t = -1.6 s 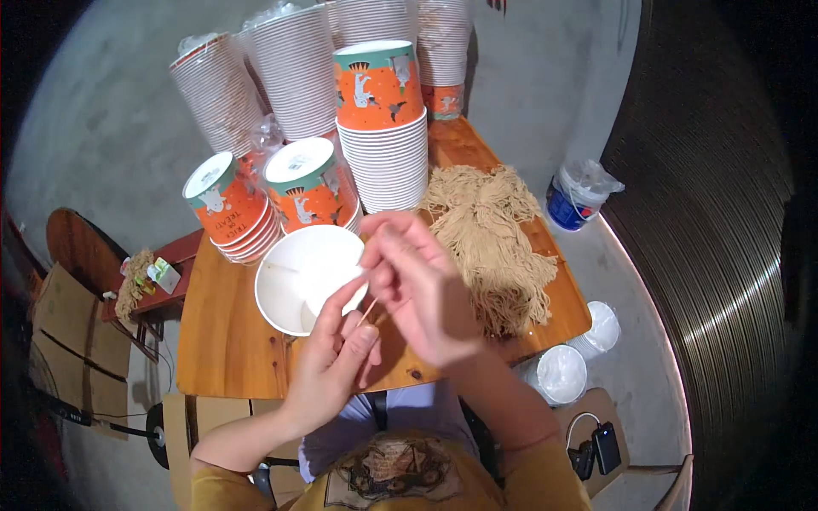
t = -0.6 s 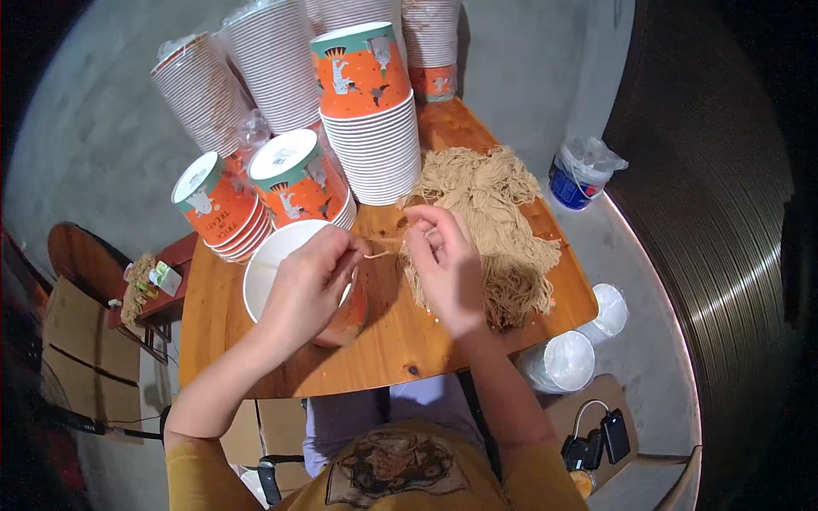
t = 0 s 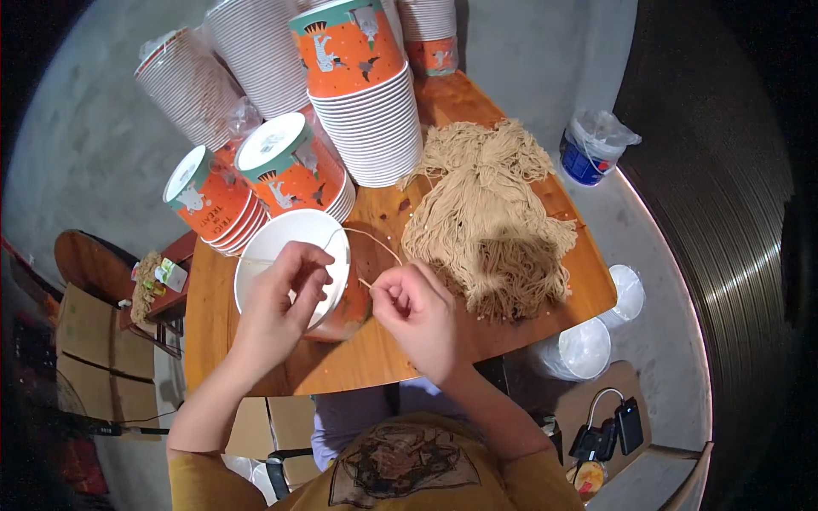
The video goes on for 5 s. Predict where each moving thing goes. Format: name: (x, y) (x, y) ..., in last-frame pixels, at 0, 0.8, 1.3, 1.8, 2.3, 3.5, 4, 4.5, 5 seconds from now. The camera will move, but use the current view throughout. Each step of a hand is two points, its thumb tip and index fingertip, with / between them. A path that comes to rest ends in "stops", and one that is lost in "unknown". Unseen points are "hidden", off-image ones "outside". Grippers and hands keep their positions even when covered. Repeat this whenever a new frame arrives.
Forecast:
piece of tan twine: (364, 234) (352, 232) (345, 229) (353, 231) (346, 260) (381, 243) (390, 256) (386, 268) (391, 259)
left hand: (325, 276)/(325, 264) (333, 289)/(337, 274) (330, 272)/(324, 270) (345, 278)/(349, 260) (365, 266)/(369, 264) (378, 265)/(381, 269) (383, 265)/(386, 268) (377, 272)/(380, 262) (381, 285)/(381, 264)
right hand: (379, 294)/(383, 289) (360, 297)/(363, 288) (355, 282)/(358, 267) (347, 269)/(348, 267) (366, 272)/(355, 267) (398, 263)/(402, 253) (386, 296)/(397, 290) (390, 289)/(395, 282) (392, 283)/(398, 271)

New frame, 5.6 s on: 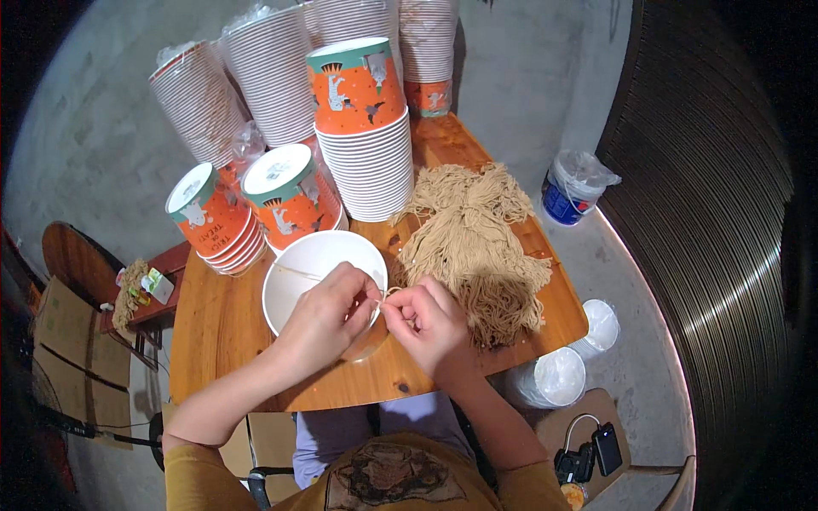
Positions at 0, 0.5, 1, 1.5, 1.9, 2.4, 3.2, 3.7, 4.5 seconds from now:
left hand: (370, 306)/(367, 296) (370, 306)/(364, 300) (375, 309)/(372, 281) (377, 304)/(374, 279) (378, 308)/(376, 285) (363, 311)/(362, 304) stops

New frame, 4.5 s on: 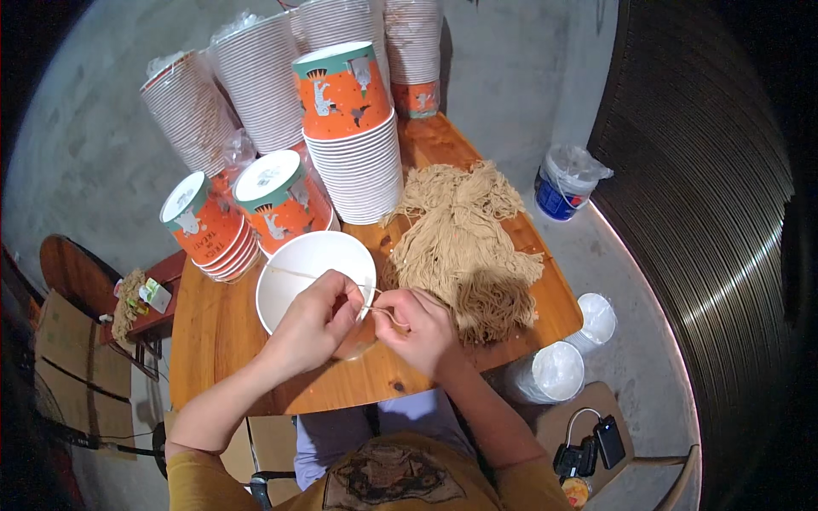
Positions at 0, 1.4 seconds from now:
piece of tan twine: (371, 300) (332, 260)
left hand: (359, 304)/(352, 303) (320, 322)/(317, 325)
right hand: (381, 316)/(389, 311) (330, 283)/(330, 279)

